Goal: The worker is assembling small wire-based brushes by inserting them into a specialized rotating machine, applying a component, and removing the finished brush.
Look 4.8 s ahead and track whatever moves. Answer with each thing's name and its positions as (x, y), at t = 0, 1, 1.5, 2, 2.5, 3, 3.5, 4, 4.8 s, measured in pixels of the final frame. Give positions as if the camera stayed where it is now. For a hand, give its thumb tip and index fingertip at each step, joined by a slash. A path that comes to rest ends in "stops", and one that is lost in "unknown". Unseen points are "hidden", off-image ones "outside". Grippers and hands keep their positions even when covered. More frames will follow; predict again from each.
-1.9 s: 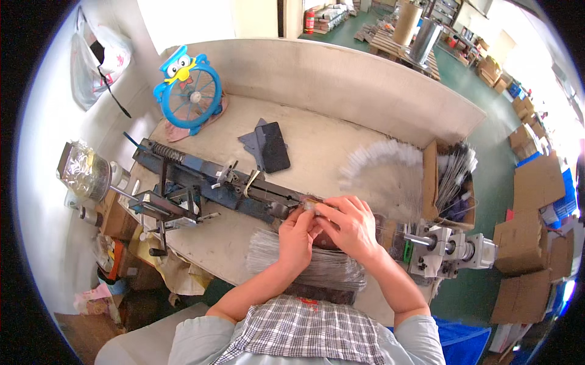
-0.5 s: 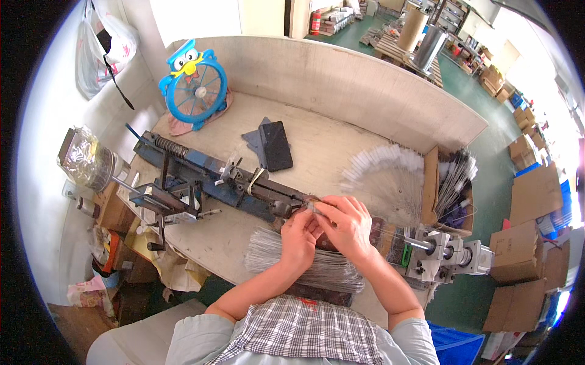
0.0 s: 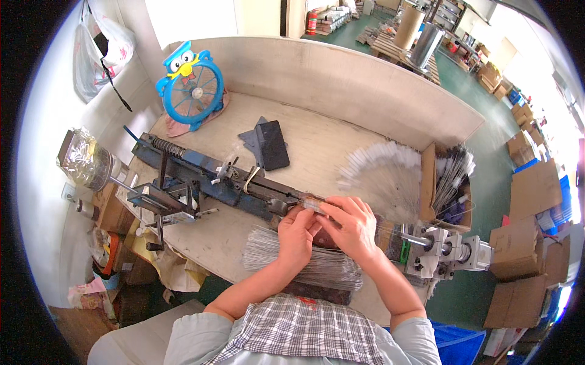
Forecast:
white-bristled wire brush: (313, 206) (315, 205) (317, 205) (317, 210) (332, 210) (332, 210) (332, 210) (332, 210) hidden
white-bristled wire brush: hidden hidden hidden hidden hidden hidden (358, 257) (368, 244) (384, 223)
small yellow brass guide: hidden hidden hidden (313, 202) (312, 218) stops
white-handled clamp lever: (282, 208) (282, 208) (282, 208) (282, 208) (282, 208) (282, 208) (282, 208) (259, 214) (245, 208)
black hand crank: (156, 245) (156, 245) (156, 245) (156, 245) (156, 245) (143, 231) (162, 244) stops
left hand: (309, 209)/(313, 204) (311, 209)/(313, 207) (304, 207)/(310, 205) (300, 206)/(311, 203) (293, 224)/(298, 217) (136, 228)/(146, 230) (236, 232)/(243, 229) (256, 202)/(279, 219) (380, 210)/(384, 201)
right hand: (325, 219)/(326, 206) (326, 218)/(325, 208) (322, 216)/(323, 202) (336, 223)/(338, 217) (339, 238)/(341, 233) (345, 255)/(348, 255) (370, 265)/(367, 256) (416, 247)/(413, 237) (394, 226)/(396, 225)

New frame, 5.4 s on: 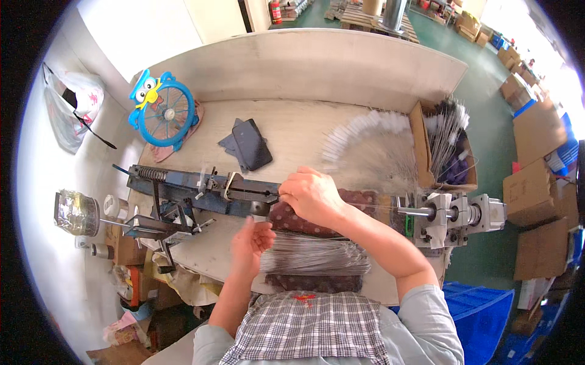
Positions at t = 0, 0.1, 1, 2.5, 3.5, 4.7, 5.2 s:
white-bristled wire brush: (361, 204) (361, 205) (368, 205) (306, 198) (306, 198) (291, 197) (292, 197)
small yellow brass guide: hidden hidden hidden (331, 192) (294, 194) hidden hidden
white-handled clamp lever: (260, 212) (284, 226) (288, 225) (260, 209) stops
white bristle tuft: hidden hidden hidden (295, 217) (299, 196) (291, 197) (293, 197)
left hand: (252, 220)/(269, 226) (244, 215)/(269, 225) (284, 215)/(284, 223) (289, 224)/(293, 223) (296, 201)/(302, 205) (292, 201)/(298, 196) (295, 201)/(298, 195)
right hand: (286, 199)/(287, 196) (286, 198)/(288, 196) (293, 197)/(294, 193) (341, 194)/(340, 188) (307, 193)/(309, 189) (305, 205)/(301, 197) (309, 205)/(304, 196)

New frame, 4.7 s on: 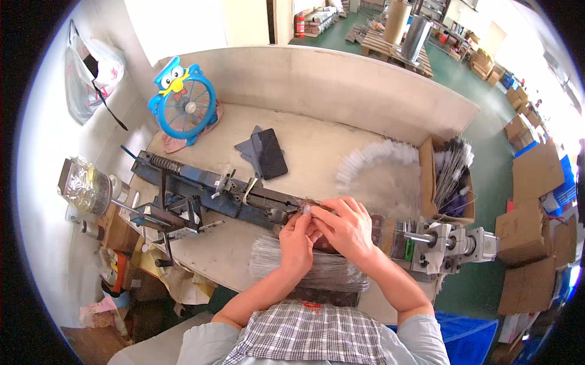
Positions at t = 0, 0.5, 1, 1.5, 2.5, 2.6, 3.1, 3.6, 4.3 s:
white-bristled wire brush: (307, 210) (309, 210) (312, 211) (315, 212) (313, 212) (314, 212) (318, 216) (327, 214) (327, 214)
small yellow brass guide: hidden hidden hidden hidden hidden hidden (314, 207) (311, 220) (311, 220)
left hand: (306, 214)/(312, 210) (309, 215)/(312, 209) (310, 216)/(314, 209) (307, 215)/(311, 211) (311, 215)/(314, 208) (311, 214)/(314, 208) (277, 210)/(312, 209) (258, 232)/(267, 227) (189, 246)/(196, 243)
right hand: (320, 220)/(318, 211) (324, 220)/(321, 211) (325, 222)/(323, 210) (321, 220)/(322, 204) (325, 222)/(324, 211) (325, 222)/(324, 211) (339, 229)/(339, 223) (354, 249)/(351, 243) (354, 256)/(355, 253)

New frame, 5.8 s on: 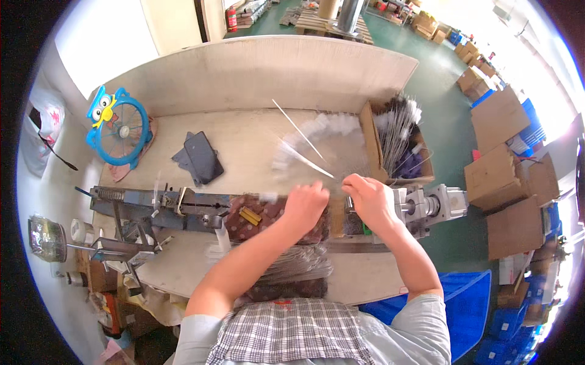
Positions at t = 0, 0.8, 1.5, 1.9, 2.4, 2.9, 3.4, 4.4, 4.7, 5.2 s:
white-bristled wire brush: (311, 164) (314, 208) (285, 205) (285, 205) (285, 205) (285, 205) (285, 205) (245, 206) stops
small yellow brass guide: (250, 216) (249, 216) (249, 217) (257, 226) (263, 228) (286, 203) (252, 197) hidden hidden hidden
white-handled clamp lever: (222, 237) (169, 233) (228, 230) (207, 230) stops
white bristle tuft: hidden hidden hidden hidden (164, 245) (280, 208) (245, 205) (242, 206) (246, 207) (247, 209)
left hand: (316, 201)/(315, 199) (192, 223)/(206, 241) (254, 234)/(248, 233) (182, 240)/(187, 241) (167, 248)/(171, 250) (277, 213)/(283, 214) (243, 211)/(252, 213) (241, 211)/(248, 206) stops
right hand: (348, 191)/(344, 181) (239, 210)/(240, 206) (260, 228)/(255, 222) (263, 229)/(267, 224) (274, 226)/(268, 219) (293, 206)/(290, 198) (263, 202)/(264, 195) (255, 215)/(250, 202) (263, 217)/(258, 205) (260, 216)/(253, 205)

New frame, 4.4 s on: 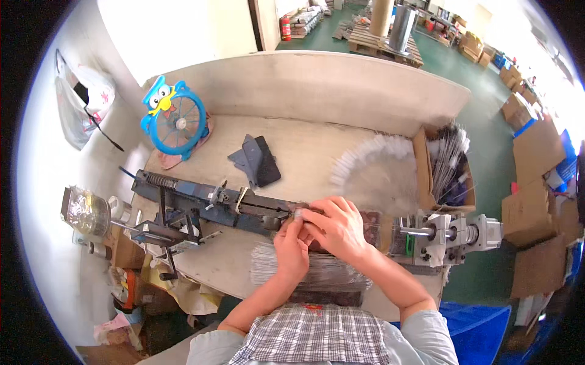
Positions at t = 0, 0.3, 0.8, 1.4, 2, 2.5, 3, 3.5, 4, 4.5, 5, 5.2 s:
white-bristled wire brush: (299, 214) (302, 216) (304, 217) (304, 217) (303, 217) (308, 219) (317, 220) (317, 220) (317, 220) (317, 220) hidden hidden
thin folded metal wire: hidden hidden hidden hidden hidden hidden hidden hidden (373, 253) (414, 171) (349, 208) (326, 216)
white-handled clamp lever: (275, 224) (275, 224) (275, 224) (275, 224) (275, 224) (275, 224) (275, 224) (275, 224) (285, 228) (272, 239) stops
left hand: (296, 219)/(303, 215) (301, 221)/(305, 215) (297, 220)/(302, 216) (302, 221)/(306, 214) (296, 218)/(304, 213) (270, 218)/(305, 212) (199, 251)/(209, 248) (159, 265)/(168, 264) (285, 224)/(303, 235) (359, 241)/(361, 240) (362, 203)/(365, 194) (353, 250)/(350, 245)
right hand: (310, 225)/(308, 211) (318, 227)/(314, 216) (315, 226)/(310, 215) (317, 225)/(314, 214) (321, 227)/(322, 213) (335, 230)/(334, 223) (360, 260)/(355, 253) (377, 264)/(373, 259) (380, 263)/(376, 256) (438, 216)/(432, 199) (387, 225)/(388, 221) (352, 223)/(354, 219)

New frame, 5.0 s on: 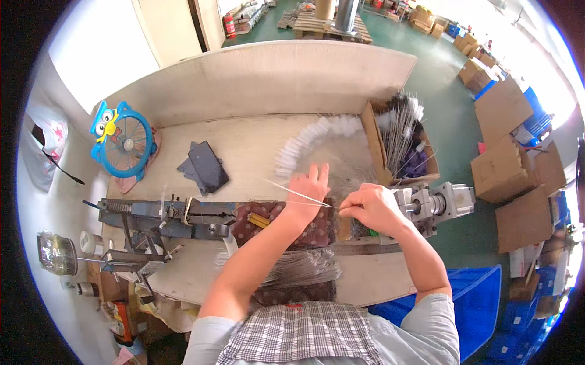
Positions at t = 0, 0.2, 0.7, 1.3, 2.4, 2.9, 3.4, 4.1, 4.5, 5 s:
thin folded metal wire: (302, 196) (277, 210) (309, 214) (332, 214) stops
small yellow brass guide: (259, 220) (259, 220) (259, 220) (259, 221) (278, 203) (282, 213) (260, 213) hidden hidden hidden
white-handled clamp lever: (229, 243) (229, 243) (207, 242) (243, 238) (227, 229) stops
white bristle tuft: hidden hidden hidden hidden (262, 228) (260, 209) (252, 212) (249, 212) (248, 213) (257, 214)
left hand: (318, 188)/(319, 179) (314, 239)/(311, 234) (207, 231)/(232, 244) (258, 236)/(255, 238) (255, 237)/(260, 238) (265, 218)/(272, 217) (249, 217)/(263, 220) (251, 217)/(257, 211) stops
right hand: (345, 208)/(345, 204) (305, 213)/(307, 208) (245, 216)/(248, 214) (271, 234)/(266, 224) (290, 208)/(288, 200) (294, 213)/(292, 204) (265, 210)/(266, 206) (263, 220)/(257, 210) (267, 221)/(261, 212) (271, 223)/(263, 211)

